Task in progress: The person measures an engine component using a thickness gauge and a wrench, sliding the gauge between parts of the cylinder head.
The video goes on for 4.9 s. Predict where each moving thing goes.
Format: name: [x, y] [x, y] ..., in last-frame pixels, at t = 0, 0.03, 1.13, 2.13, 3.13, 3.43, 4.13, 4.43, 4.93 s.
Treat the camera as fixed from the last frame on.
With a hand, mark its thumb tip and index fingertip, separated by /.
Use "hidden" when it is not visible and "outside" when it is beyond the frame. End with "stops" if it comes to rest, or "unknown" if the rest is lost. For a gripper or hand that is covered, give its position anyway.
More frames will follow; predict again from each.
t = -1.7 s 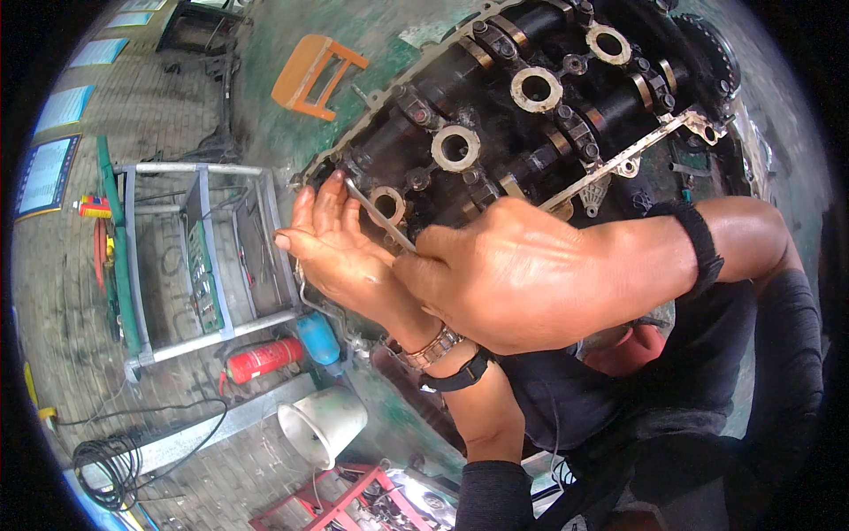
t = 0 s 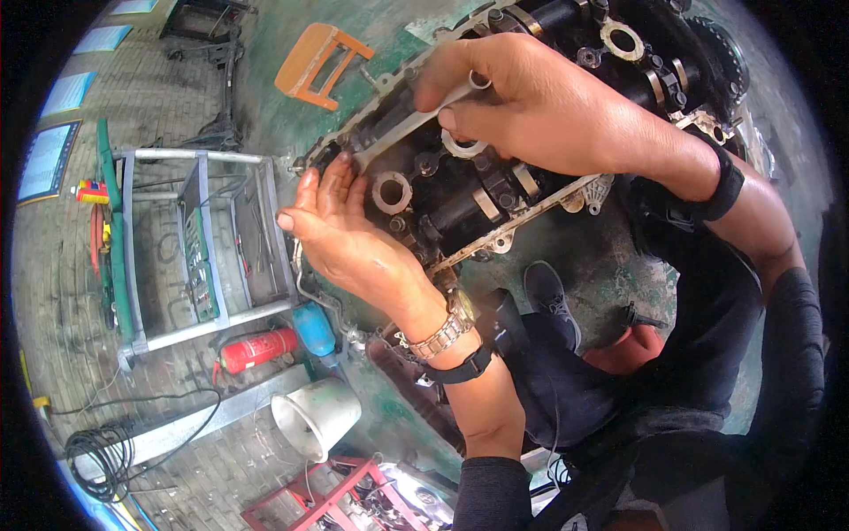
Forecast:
silver combination wrench: [417, 119] [417, 119] [400, 208] [416, 111] [420, 125] [415, 153] [404, 200] [402, 141] [411, 108]
right hand: [449, 113]/[431, 104] [451, 115]/[431, 104] [473, 294]/[423, 229] [442, 77]/[434, 96] [453, 130]/[434, 103] [467, 173]/[441, 143] [447, 280]/[386, 216] [426, 124]/[422, 114] [448, 81]/[429, 105]

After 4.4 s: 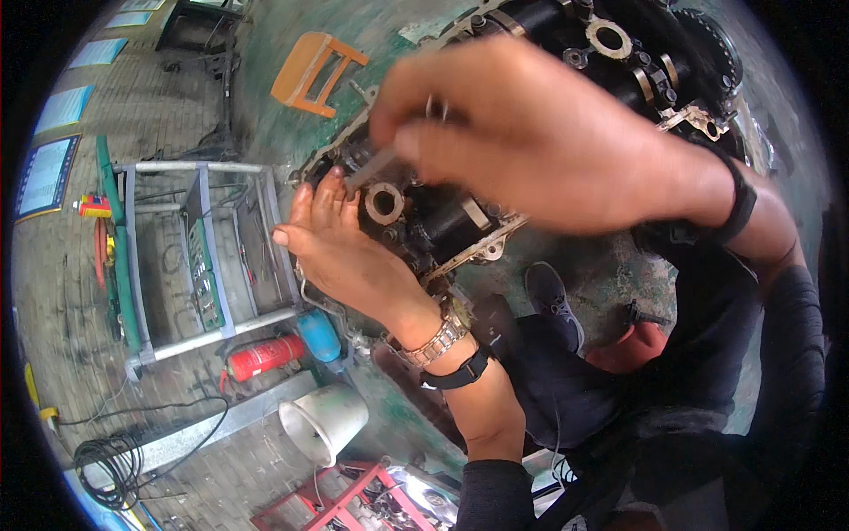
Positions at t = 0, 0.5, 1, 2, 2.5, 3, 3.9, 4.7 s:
silver combination wrench: [385, 158] [393, 124] [403, 127] [400, 124] [401, 149] [403, 193] [388, 103] [392, 120]
right hand: [406, 140]/[404, 129] [426, 96]/[412, 119] [433, 97]/[420, 102] [438, 90]/[439, 96] [467, 147]/[464, 132] [492, 250]/[456, 205] [408, 52]/[365, 70] [431, 76]/[412, 83]

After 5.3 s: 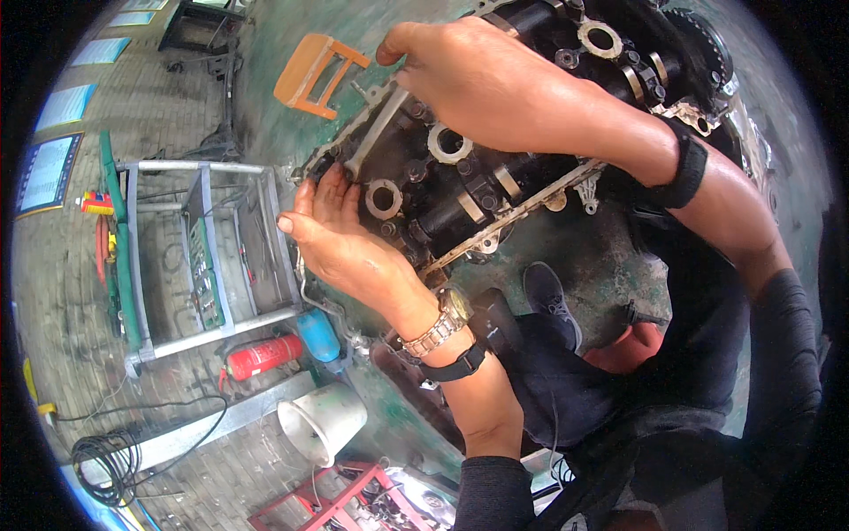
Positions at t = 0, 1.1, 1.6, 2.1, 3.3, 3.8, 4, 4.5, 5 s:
silver combination wrench: [385, 117] [399, 141] [393, 183] [391, 219] [385, 119] [396, 118] [397, 127] [395, 133] [397, 152]
right hand: [422, 75]/[416, 63] [452, 133]/[471, 120] [495, 232]/[442, 176] [446, 289]/[396, 229] [417, 64]/[396, 74] [428, 69]/[419, 72] [438, 93]/[433, 91] [436, 109]/[425, 101] [466, 150]/[458, 131]

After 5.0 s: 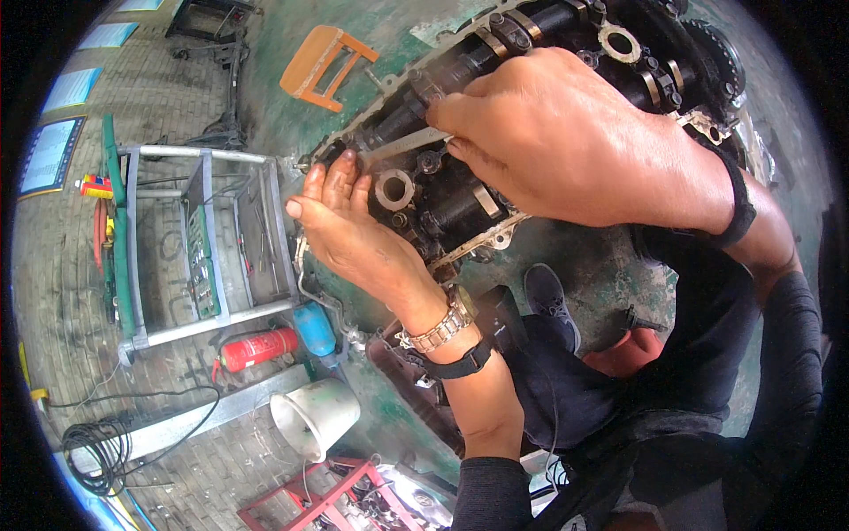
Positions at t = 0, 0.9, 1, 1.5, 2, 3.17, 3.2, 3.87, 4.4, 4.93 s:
silver combination wrench: [411, 141] [396, 193] [403, 197] [400, 114] [407, 111] [412, 139] [413, 141] [406, 178] [389, 91] [385, 100]
right hand: [482, 142]/[475, 123] [473, 258]/[420, 192] [456, 262]/[399, 190] [444, 87]/[408, 90] [455, 65]/[436, 86] [476, 129]/[463, 117] [481, 136]/[468, 125] [498, 238]/[437, 178] [439, 47]/[423, 69] [437, 60]/[418, 71]

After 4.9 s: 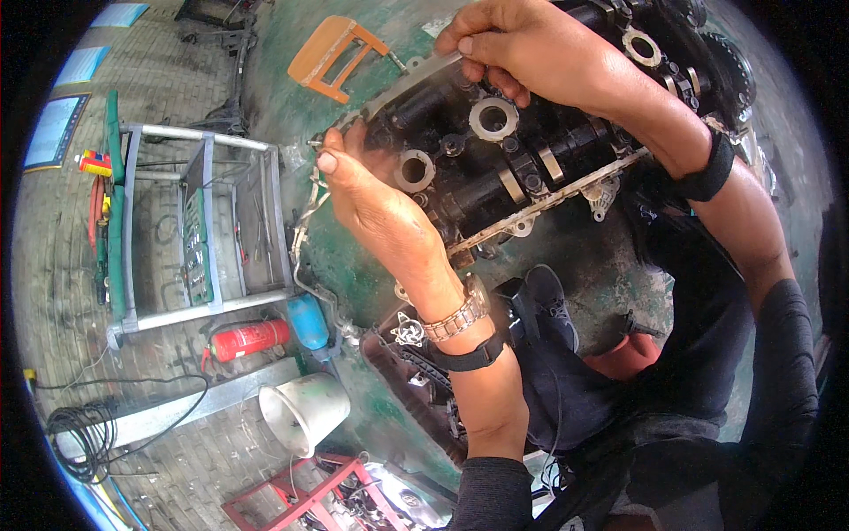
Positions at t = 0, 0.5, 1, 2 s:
silver combination wrench: [415, 78] [423, 81] [431, 81] [402, 144]
right hand: [474, 43]/[450, 54] [479, 54]/[463, 57] [474, 87]/[449, 64] [478, 225]/[446, 177]

